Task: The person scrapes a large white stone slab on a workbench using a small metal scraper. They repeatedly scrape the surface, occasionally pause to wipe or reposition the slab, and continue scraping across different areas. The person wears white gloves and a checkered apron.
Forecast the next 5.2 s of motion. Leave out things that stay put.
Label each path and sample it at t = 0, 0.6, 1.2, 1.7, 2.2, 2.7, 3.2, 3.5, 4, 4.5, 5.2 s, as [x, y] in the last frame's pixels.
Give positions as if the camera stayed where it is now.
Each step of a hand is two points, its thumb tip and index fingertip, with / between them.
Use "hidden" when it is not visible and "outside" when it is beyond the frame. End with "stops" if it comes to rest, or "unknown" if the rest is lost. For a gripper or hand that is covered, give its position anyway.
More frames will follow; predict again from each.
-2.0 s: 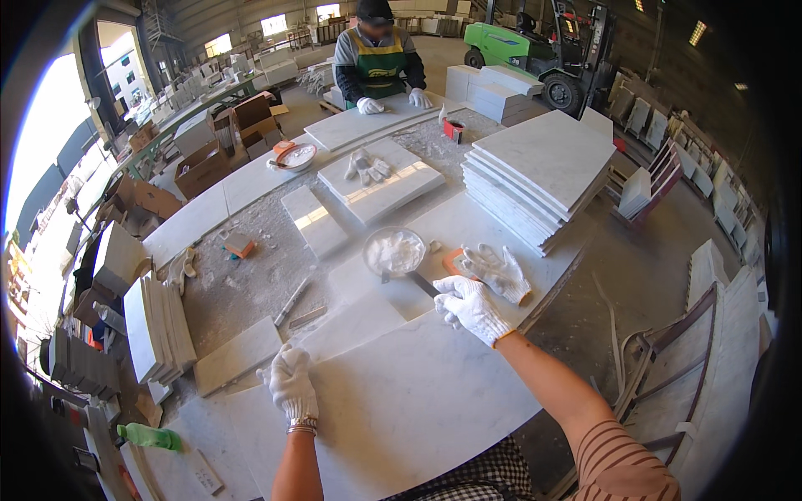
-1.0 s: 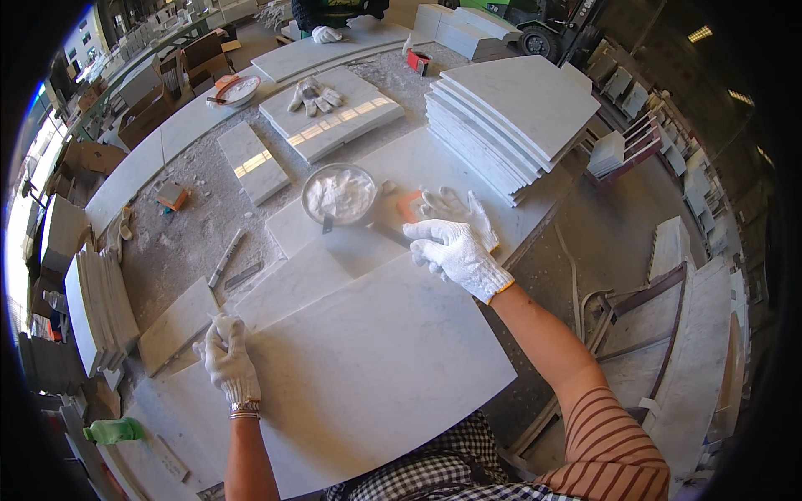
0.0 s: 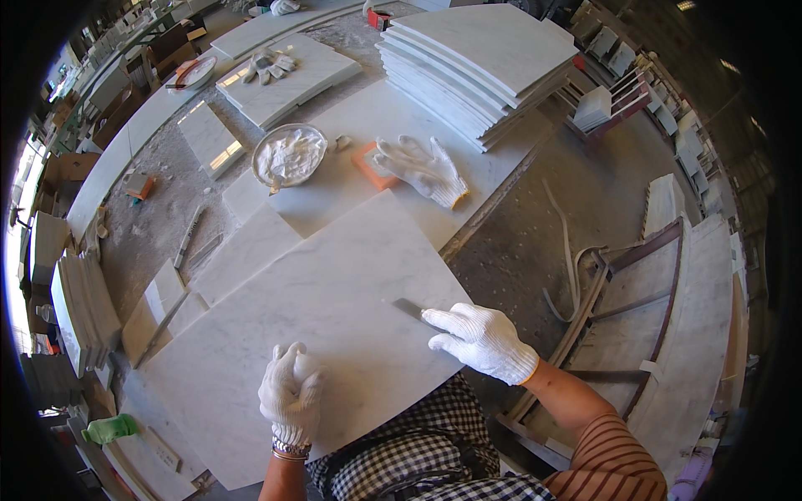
small metal scraper blade: [411, 309] [399, 308] [398, 307] [400, 313] [412, 300] [413, 299] [414, 295] [363, 227] [344, 204] [328, 184] [379, 331]
small white plastic squeeze bottle: [298, 361] [352, 352] [358, 347] [362, 341] [365, 334] [366, 331] [327, 334] [278, 358] [288, 358] [291, 353] [375, 373]
left hand: [319, 368]/[297, 348] [365, 363]/[343, 348] [372, 356]/[348, 351] [371, 350]/[347, 351] [373, 342]/[349, 346] [372, 336]/[353, 346] [332, 341]/[319, 332] [291, 359]/[270, 341] [300, 358]/[285, 348] [302, 354]/[289, 342] [383, 385]/[379, 369]
right hand: [437, 336]/[429, 314] [429, 337]/[419, 314] [426, 339]/[418, 316] [425, 343]/[417, 320] [432, 335]/[428, 311] [433, 335]/[432, 311] [435, 329]/[433, 304] [391, 259]/[388, 236] [337, 195]/[332, 181] [353, 211]/[347, 192] [412, 357]/[404, 335]

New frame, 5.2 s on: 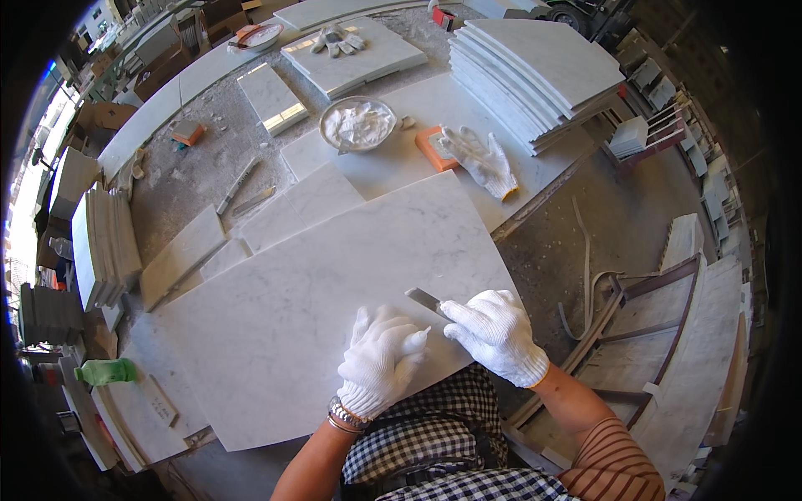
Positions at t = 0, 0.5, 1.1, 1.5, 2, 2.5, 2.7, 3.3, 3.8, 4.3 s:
small metal scraper blade: [425, 301] [422, 309] [407, 323] [410, 327] [405, 323] [405, 322] [410, 322] [427, 316] stops
small white plastic squeeze bottle: [412, 343] [418, 343] [375, 363] [371, 357] [373, 356] [372, 353] [372, 353] [382, 340] [382, 340] [303, 324]
left hand: [418, 356]/[418, 339] [433, 361]/[427, 343] [387, 376]/[367, 357] [379, 367]/[360, 359] [380, 366]/[359, 363] [377, 363]/[359, 361] [377, 361]/[359, 362] [380, 351]/[359, 359] [381, 351]/[358, 356] [307, 329]/[297, 319]
right hand: [452, 331]/[449, 307] [448, 339]/[443, 315] [436, 354]/[430, 328] [434, 356]/[427, 333] [432, 356]/[425, 335] [432, 357]/[424, 336] [433, 355]/[425, 336] [446, 348]/[445, 326] stops

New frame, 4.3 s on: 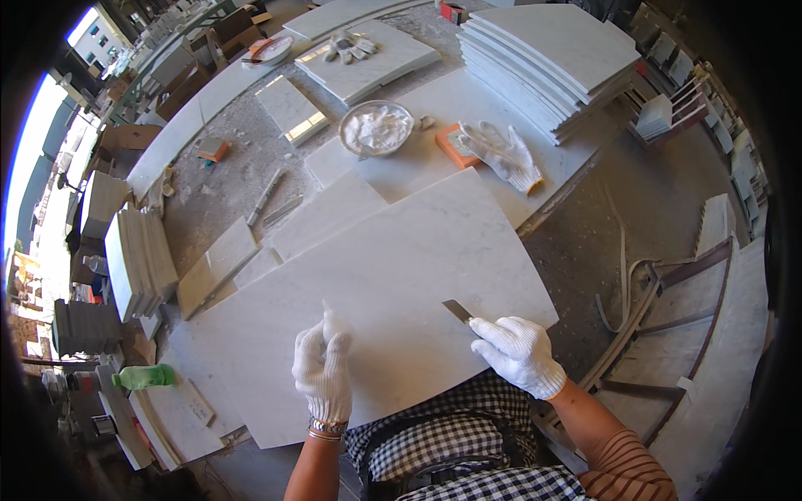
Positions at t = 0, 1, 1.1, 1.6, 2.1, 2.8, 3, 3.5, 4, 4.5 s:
small metal scraper blade: [459, 312] [464, 243] [462, 232] [471, 230] [489, 225] [505, 237] [506, 238] [536, 245] [494, 313] [506, 308]
small white plastic squeeze bottle: [332, 327] [250, 263] stops
left hand: [338, 331]/[329, 322] [291, 327]/[259, 304] [300, 336]/[268, 311] [389, 362]/[357, 323] [421, 349]/[369, 306] [415, 306]/[356, 278] [425, 323]/[371, 285] [480, 310]/[449, 268] [515, 323]/[507, 334] [447, 302]/[456, 302]
right hand: [477, 343]/[476, 321] [470, 261]/[464, 246] [466, 252]/[461, 236] [470, 251]/[463, 237] [484, 245]/[482, 225] [514, 267]/[508, 247] [516, 274]/[510, 251] [546, 275]/[535, 251] [516, 351]/[519, 317] [527, 334]/[518, 298]

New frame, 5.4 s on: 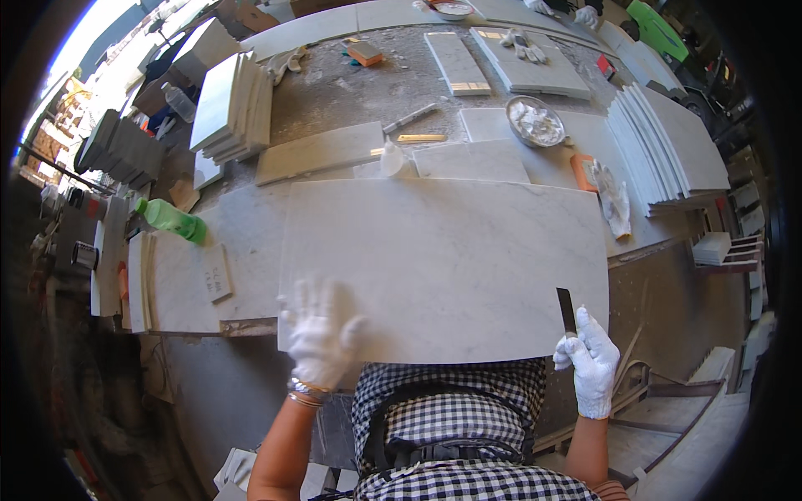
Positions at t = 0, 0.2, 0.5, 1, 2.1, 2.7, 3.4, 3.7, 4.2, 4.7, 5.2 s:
small metal scraper blade: [566, 312] [563, 304] [589, 291] [488, 319] [633, 302] [627, 285] [637, 288] [648, 289] [620, 286] [628, 303] [592, 273]
left hand: [364, 323]/[328, 285] [275, 303]/[232, 292] [377, 324]/[331, 284] [375, 316]/[337, 276] [350, 355]/[317, 300] [291, 298]/[296, 295] [333, 299]/[301, 266] [332, 302]/[298, 270] [417, 301]/[385, 253] [446, 306]/[418, 255] [418, 299]/[392, 252]
right hand: [568, 340]/[577, 307] [565, 335]/[575, 303] [580, 321]/[593, 294] [505, 353]/[509, 320] [622, 321]/[633, 307] [619, 306]/[627, 292] [629, 308]/[637, 295] [639, 313]/[649, 299] [612, 308]/[623, 290] [619, 322]/[627, 304] [587, 294]/[585, 281]

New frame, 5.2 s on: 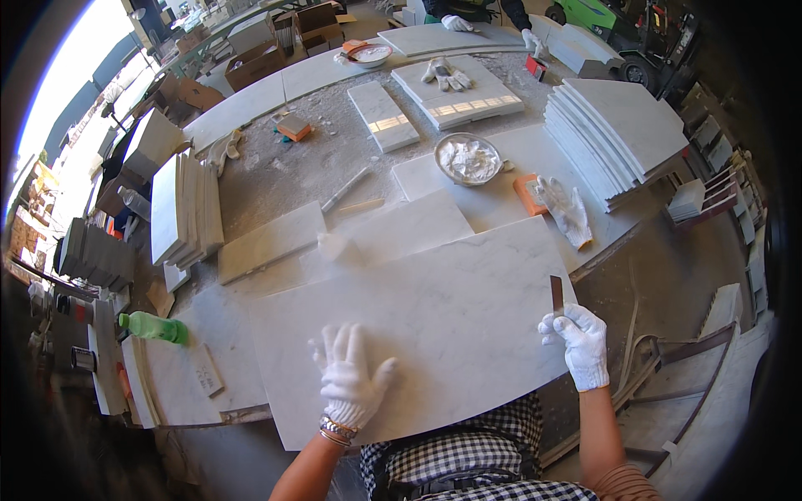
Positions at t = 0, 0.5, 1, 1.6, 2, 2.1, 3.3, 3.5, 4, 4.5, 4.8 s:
small metal scraper blade: [556, 294] [490, 195] [485, 182] [466, 216] [407, 297] [394, 309] [378, 315] [377, 317] [394, 332] stops
small white plastic squeeze bottle: [331, 247] [331, 247] [320, 243] [308, 260] [298, 343] [300, 357] [337, 343] [338, 340] [348, 330] stops
left hand: [390, 364]/[355, 327] [339, 259]/[305, 237] [329, 256]/[318, 246] [321, 268]/[310, 258] [320, 347]/[307, 331] [322, 361]/[306, 343] [352, 357]/[335, 352] [352, 354]/[336, 351] [357, 348]/[339, 350] stops
right hand: [555, 317]/[552, 304] [503, 210]/[501, 199] [494, 191]/[492, 186] [486, 230]/[482, 218] [431, 307]/[425, 295] [417, 318]/[412, 303] [400, 349]/[391, 327] [397, 350]/[388, 328] [414, 366]/[410, 340] stops

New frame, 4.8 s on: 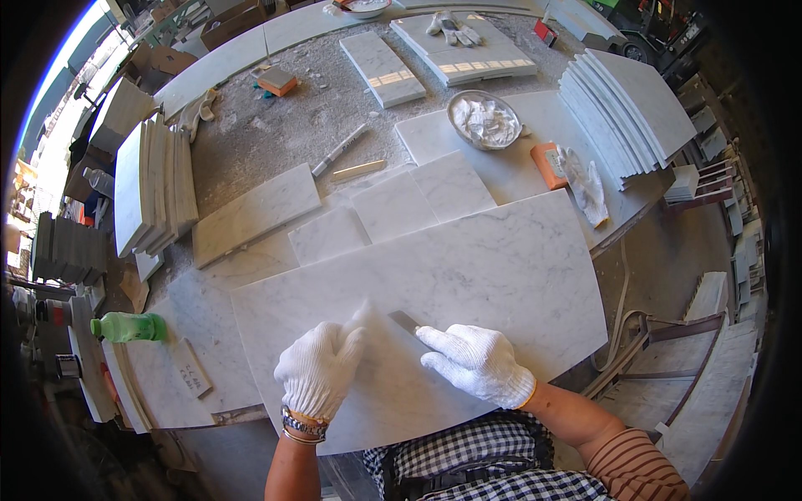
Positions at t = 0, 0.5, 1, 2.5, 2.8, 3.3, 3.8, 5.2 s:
small metal scraper blade: [405, 322] [405, 322] [441, 320] [593, 314] [525, 347] [570, 311] [509, 319] [491, 314]
small white plastic squeeze bottle: [357, 322] [356, 321] [305, 239] [318, 232] stops
left hand: [359, 333]/[339, 347] [354, 331]/[337, 336] [308, 249]/[293, 238] [574, 412]/[567, 382] [528, 359]/[520, 369] [523, 410]/[530, 377] [469, 348]/[438, 296] [463, 342]/[432, 287]
right hand: [428, 359]/[424, 331] [429, 359]/[424, 331] [461, 350]/[462, 321] [589, 343]/[598, 314] [531, 389]/[539, 354] [571, 337]/[568, 322] [521, 342]/[522, 318] [516, 333]/[514, 315]

